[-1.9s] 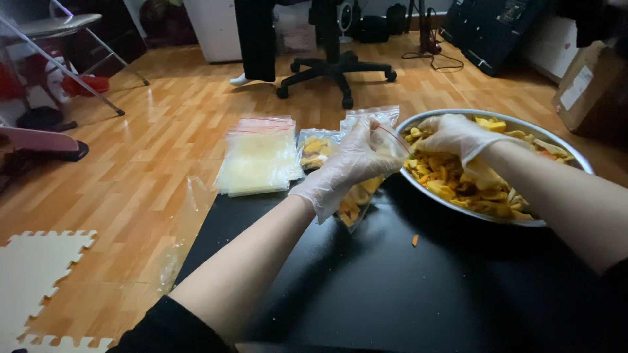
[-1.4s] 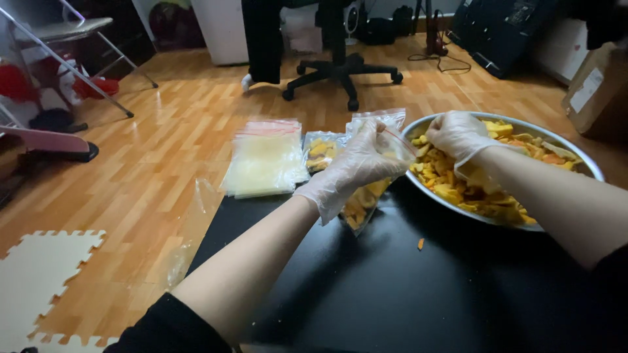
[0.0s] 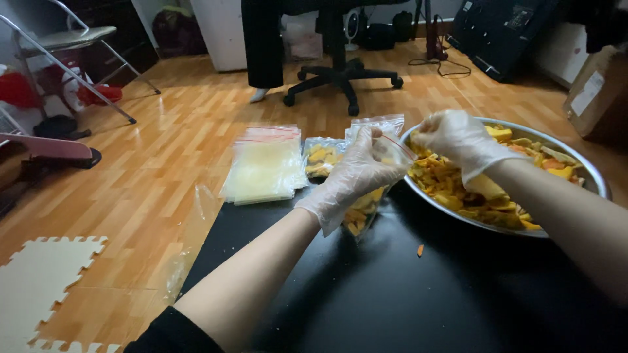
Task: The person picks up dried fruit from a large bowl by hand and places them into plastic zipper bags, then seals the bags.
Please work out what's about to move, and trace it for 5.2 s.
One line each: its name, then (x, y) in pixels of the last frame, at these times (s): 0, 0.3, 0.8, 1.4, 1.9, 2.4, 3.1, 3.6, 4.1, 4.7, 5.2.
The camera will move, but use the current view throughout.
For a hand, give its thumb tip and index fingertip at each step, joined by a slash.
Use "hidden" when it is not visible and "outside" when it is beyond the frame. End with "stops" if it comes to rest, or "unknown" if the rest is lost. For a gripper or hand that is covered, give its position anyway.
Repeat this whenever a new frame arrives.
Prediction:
long yellow dried fruit slice: (417, 140) (396, 130) (401, 121) hidden hidden hidden hidden hidden hidden hidden hidden
left hand: (382, 128)/(376, 139) (382, 125)/(377, 136) (382, 128)/(378, 138) (383, 127)/(377, 138) (385, 124)/(376, 137) (378, 127)/(372, 141) (378, 126)/(369, 138) (385, 134)/(372, 137) (397, 151)/(382, 143) (401, 183)/(389, 160) (361, 175)/(356, 150)
right hand: (413, 139)/(417, 137) (396, 124)/(398, 129) (392, 109)/(402, 115) (423, 167)/(428, 157) (399, 122)/(400, 129) (417, 147)/(428, 140) (416, 170)/(420, 157) (410, 125)/(413, 119) (401, 175)/(406, 158) (378, 128)/(387, 136) (375, 157)/(377, 153)

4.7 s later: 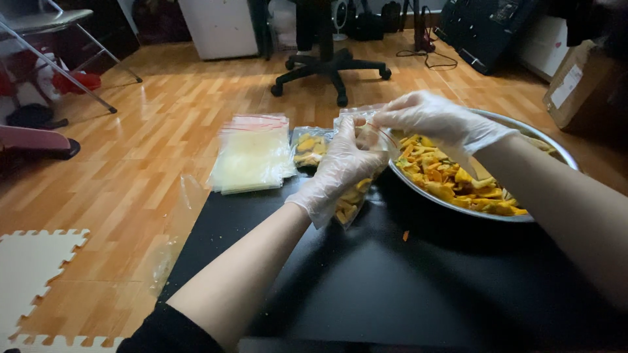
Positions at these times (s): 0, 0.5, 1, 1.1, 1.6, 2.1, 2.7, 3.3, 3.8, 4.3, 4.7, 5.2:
zipper bag of yellow and purple dried fruit: (357, 179) (348, 176) (347, 169) (346, 167) (341, 170) (341, 173) (344, 175) (351, 170) stops
left hand: (391, 170)/(379, 148) (351, 162)/(346, 137) (322, 134)/(322, 131) (325, 134)/(324, 125) (319, 133)/(316, 111) (352, 137)/(348, 130) (362, 135)/(358, 129) (338, 136)/(335, 140) (325, 127)/(324, 124) (327, 123)/(324, 126) (330, 123)/(330, 124) (341, 126)/(339, 127)
right hand: (368, 114)/(377, 122) (365, 143)/(367, 140) (363, 126)/(364, 117) (362, 122)/(365, 111) (367, 122)/(370, 119) (363, 127)/(363, 136) (368, 133)/(368, 132) (377, 129)/(377, 130) stops

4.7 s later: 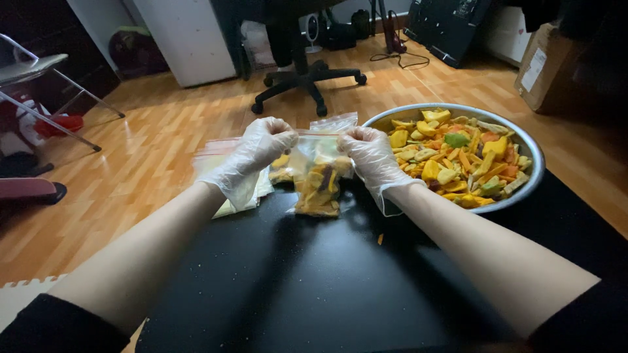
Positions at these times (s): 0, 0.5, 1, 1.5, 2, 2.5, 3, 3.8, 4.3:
left hand: (297, 140)/(297, 140) (306, 141)/(304, 142) (326, 143)/(324, 140) (335, 146)/(332, 144) (301, 141)/(303, 138) (311, 136)/(313, 137) (310, 139)/(314, 139) (312, 139)/(312, 136) (312, 146)/(313, 140)

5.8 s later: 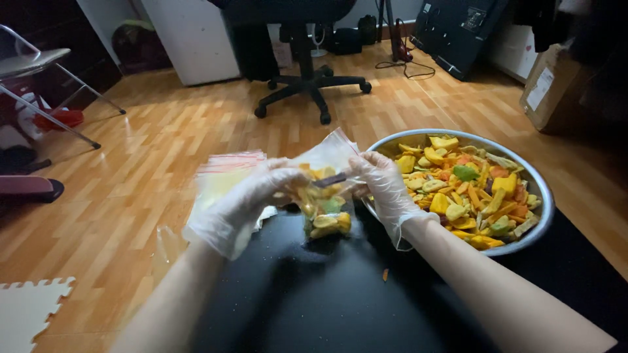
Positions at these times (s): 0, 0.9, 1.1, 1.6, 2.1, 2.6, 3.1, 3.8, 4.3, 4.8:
zipper bag of yellow and purple dried fruit: (322, 176) (327, 161) (326, 161) (328, 166) (330, 167) (328, 175) (335, 181) (334, 183) (333, 178) (318, 182)
left hand: (308, 174)/(298, 161) (328, 153)/(325, 145) (338, 155)/(335, 150) (336, 151)/(331, 153) (333, 152)/(328, 152) (337, 152)/(332, 161) (337, 154)/(337, 161) (337, 156)/(339, 163) (319, 147)/(314, 155) (311, 185)/(306, 168)
right hand: (345, 158)/(350, 162) (333, 153)/(337, 155) (327, 154)/(329, 160) (338, 144)/(336, 154) (337, 146)/(336, 154) (334, 142)/(332, 156) (351, 149)/(348, 160) (345, 152)/(344, 161) (335, 139)/(351, 148) (330, 133)/(346, 129)

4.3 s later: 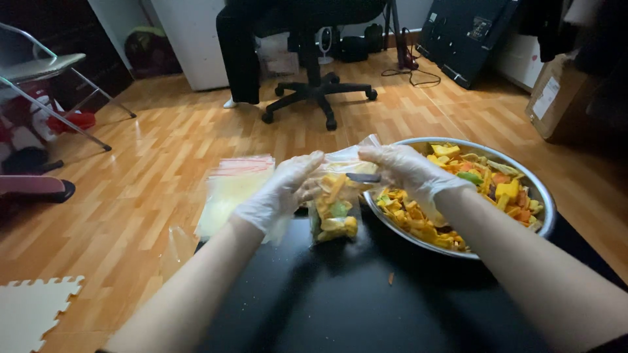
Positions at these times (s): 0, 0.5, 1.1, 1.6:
zipper bag of yellow and purple dried fruit: (341, 182) (326, 186) (297, 182) (299, 186)
zipper bag of yellow and green dried fruit: (336, 215) (336, 215) (337, 205) (327, 152)
left hand: (327, 153)/(323, 160) (320, 189)/(315, 172) (291, 189)/(293, 176) (294, 193)/(299, 178)
right hand: (344, 145)/(359, 154) (339, 139)/(354, 135) (322, 192)/(338, 184) (337, 127)/(342, 132)

